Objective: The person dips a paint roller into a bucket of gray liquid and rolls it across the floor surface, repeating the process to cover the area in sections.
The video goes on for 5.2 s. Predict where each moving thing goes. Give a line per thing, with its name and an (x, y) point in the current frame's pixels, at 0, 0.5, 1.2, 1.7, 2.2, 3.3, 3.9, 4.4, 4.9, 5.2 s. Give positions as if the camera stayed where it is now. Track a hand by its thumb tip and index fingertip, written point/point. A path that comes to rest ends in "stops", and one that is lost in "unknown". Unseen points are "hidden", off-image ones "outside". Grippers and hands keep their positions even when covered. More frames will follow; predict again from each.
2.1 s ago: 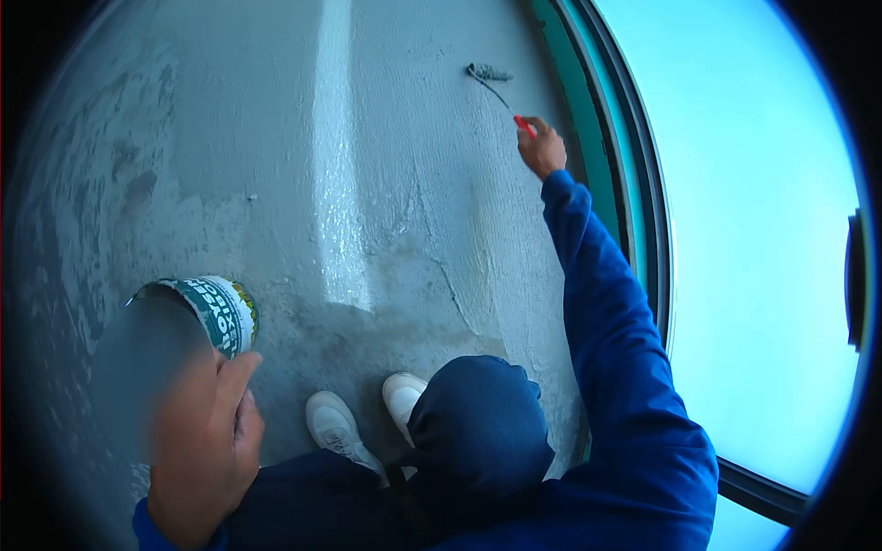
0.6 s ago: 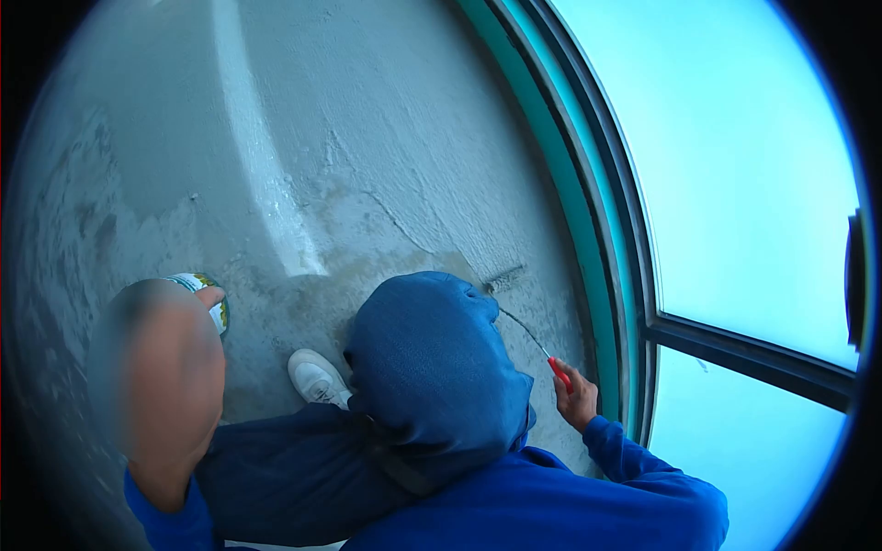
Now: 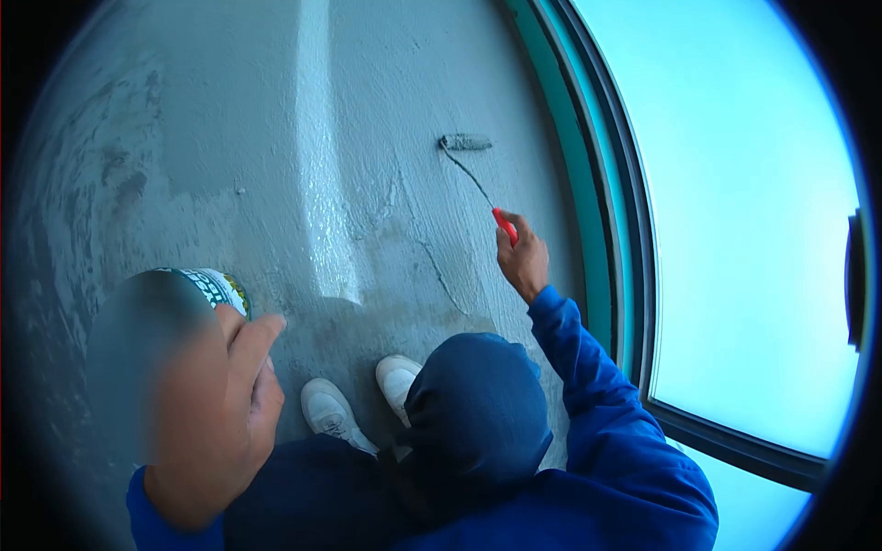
paint roller with red handle: (474, 180) (429, 28) (480, 214) (488, 332) (438, 139) (448, 192) (464, 332) (389, 99) (380, 34) (397, 114)
left hand: (260, 366)/(271, 325) (216, 346)/(228, 304) (264, 392)/(276, 352) (284, 417)/(303, 381) (254, 376)/(266, 335) (271, 382)/(288, 340) (276, 414)/(293, 379) (244, 387)/(250, 340) (220, 383)/(226, 335) (121, 320)/(119, 266)
right hand: (503, 230)/(504, 214) (442, 35)/(448, 32) (510, 265)/(514, 249) (532, 421)/(534, 408) (463, 183)/(465, 168) (477, 244)/(479, 228) (504, 399)/(507, 383) (417, 131)/(422, 120) (390, 40)/(398, 39) (425, 146)/(427, 135)

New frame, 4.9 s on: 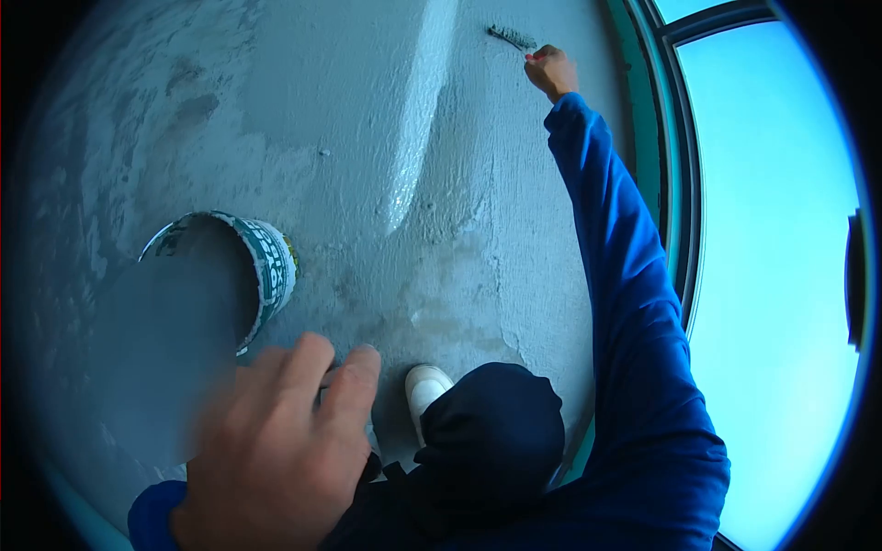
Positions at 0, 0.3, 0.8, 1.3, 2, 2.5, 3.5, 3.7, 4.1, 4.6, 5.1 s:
paint roller with red handle: (520, 48) (522, 139) (520, 384) (478, 289) (477, 209) (444, 395) (419, 371) (420, 305) (424, 195) (398, 370) (401, 199)
left hand: (325, 407)/(358, 360) (224, 332)/(247, 255) (116, 64)/(113, 64) (88, 162)/(83, 152) (102, 178)/(98, 167) (133, 139)/(128, 133) (109, 162)/(101, 151) (105, 163)/(96, 153) (97, 166)/(89, 157) (106, 161)/(97, 151) (97, 175)/(87, 165)
right hand: (528, 59)/(534, 60) (539, 180)/(543, 170) (528, 438)/(536, 426) (500, 351)/(508, 337) (501, 252)/(511, 240) (451, 462)/(462, 451) (436, 439)/(448, 425) (444, 367)/(457, 354) (455, 238)/(467, 224) (417, 436)/(426, 426) (427, 251)/(439, 238)

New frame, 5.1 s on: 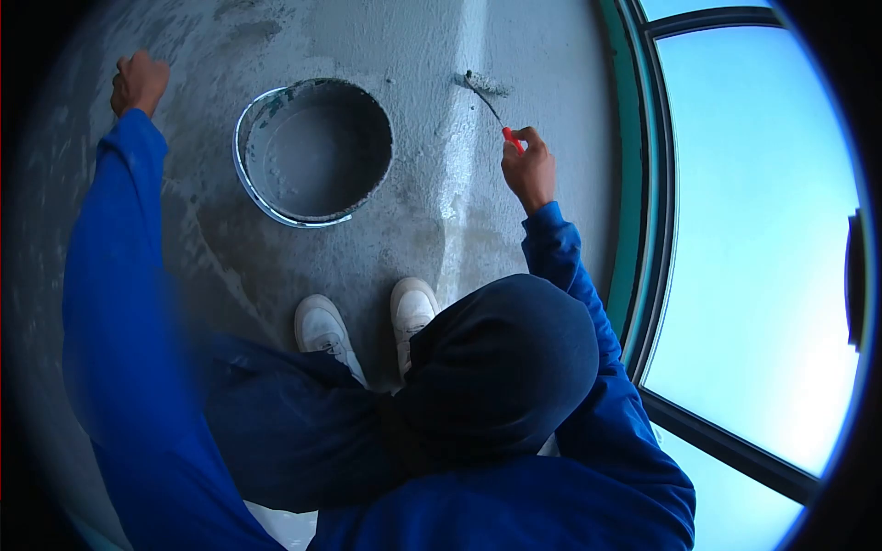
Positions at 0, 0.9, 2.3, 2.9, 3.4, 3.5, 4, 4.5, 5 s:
paint roller with red handle: (491, 107) (469, 112) (418, 158) (414, 148) (464, 262) (488, 268) (539, 149) (547, 208) (533, 320)
left hand: (153, 63)/(138, 54) (152, 68)/(138, 58) (146, 79)/(136, 73) (150, 73)/(140, 66) (146, 74)/(134, 69) (148, 75)/(135, 70) (133, 83)/(122, 76) (145, 67)/(135, 62) (212, 106)/(208, 113)
right hand: (510, 145)/(516, 139) (487, 153)/(494, 146) (441, 209)/(446, 199) (438, 203)/(443, 189) (515, 350)/(519, 329) (524, 364)/(529, 350) (547, 193)/(552, 187) (557, 255)/(562, 248) (547, 411)/(556, 399)

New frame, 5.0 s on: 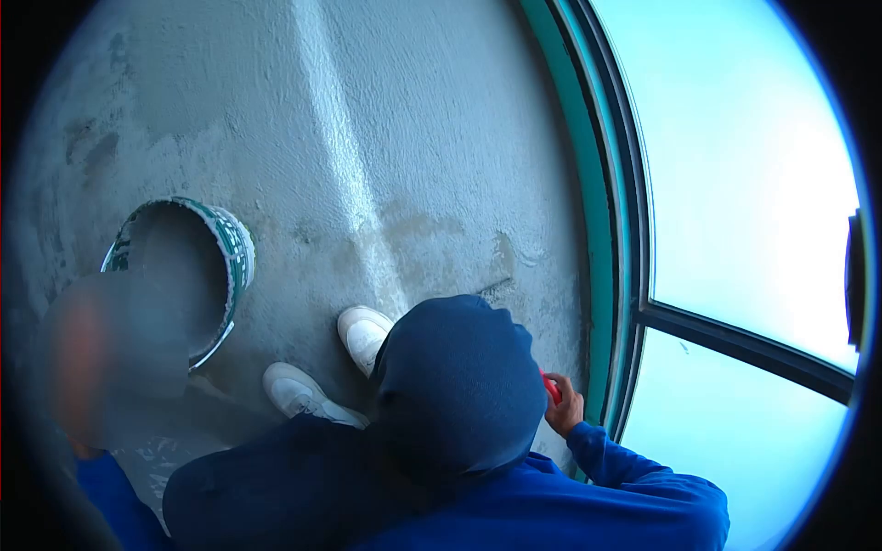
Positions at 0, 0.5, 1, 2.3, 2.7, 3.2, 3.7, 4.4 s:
paint roller with red handle: (499, 292) (522, 248) (548, 314) (550, 251) (553, 358) (521, 241) (531, 347) (594, 378)
left hand: (82, 300)/(90, 290) (69, 322)/(82, 300) (69, 328)/(79, 300) (66, 337)/(79, 301) (61, 326)/(76, 292) (62, 331)/(75, 293) (68, 319)/(90, 298) (114, 277)/(118, 300)
right hand: (544, 386)/(550, 370) (553, 306)/(558, 292) (574, 363)/(578, 352) (573, 301)/(577, 291) (571, 398)/(576, 387) (548, 296)/(552, 282) (555, 391)/(559, 381) (616, 436)/(619, 430)

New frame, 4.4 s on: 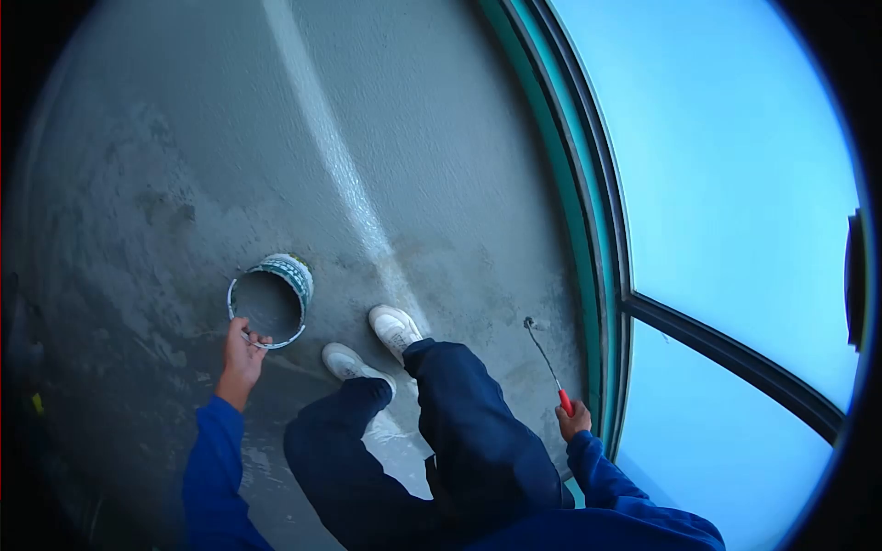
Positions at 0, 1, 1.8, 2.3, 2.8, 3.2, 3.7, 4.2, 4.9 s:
paint roller with red handle: (547, 361) outside outside outside outside outside outside outside (556, 545)
green and white paint bucket: (270, 299) (370, 383) (582, 451) (615, 467) (600, 488) (567, 506) (540, 523) (527, 515) (527, 515)
left hand: (244, 316)/(246, 325) (353, 382)/(343, 387) (596, 450)/(587, 450) (621, 470)/(617, 469) (603, 493)/(600, 491) (570, 511)/(567, 507) (543, 528)/(541, 526) (542, 491)/(541, 489) (571, 548)/(566, 545)
right hand: (558, 408)/(566, 405) outside outside outside outside outside outside outside/(563, 547) (565, 546)/(562, 542)

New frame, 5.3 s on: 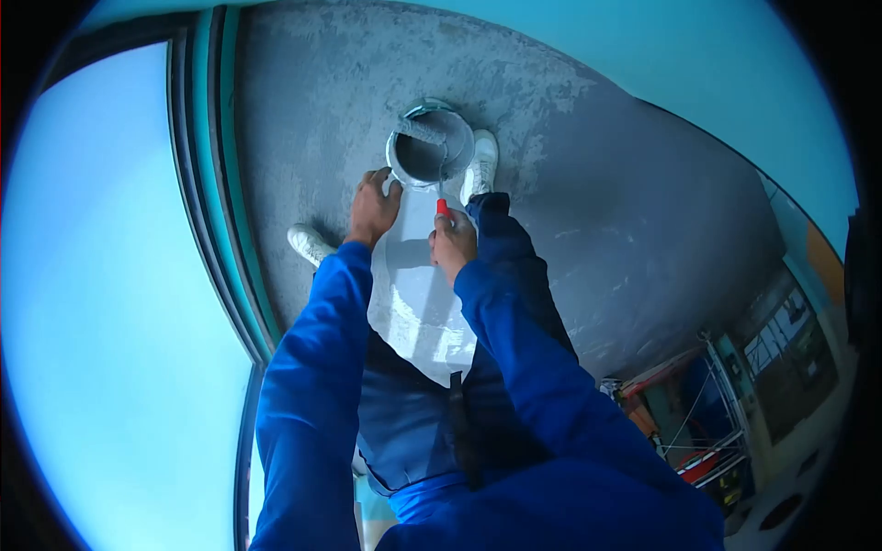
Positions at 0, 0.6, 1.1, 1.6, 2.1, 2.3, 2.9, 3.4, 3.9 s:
paint roller with red handle: (442, 176) (425, 171) (424, 210) (298, 154) (276, 81) (266, 57) (258, 44) (266, 133) (289, 154)
left hand: (395, 183)/(388, 172) (360, 290)/(358, 279) (366, 273)/(366, 263) (302, 197)/(315, 194) (271, 116)/(277, 125) (260, 88)/(258, 95) (250, 72)/(248, 76) (265, 173)/(265, 170) (261, 207)/(254, 193)
right hand: (436, 218)/(437, 213) (421, 189)/(421, 195) (423, 249)/(426, 244) (312, 189)/(316, 176) (342, 198)/(335, 169) (411, 233)/(403, 202) (409, 294)/(377, 274) (382, 279)/(357, 258) (455, 235)/(462, 201)

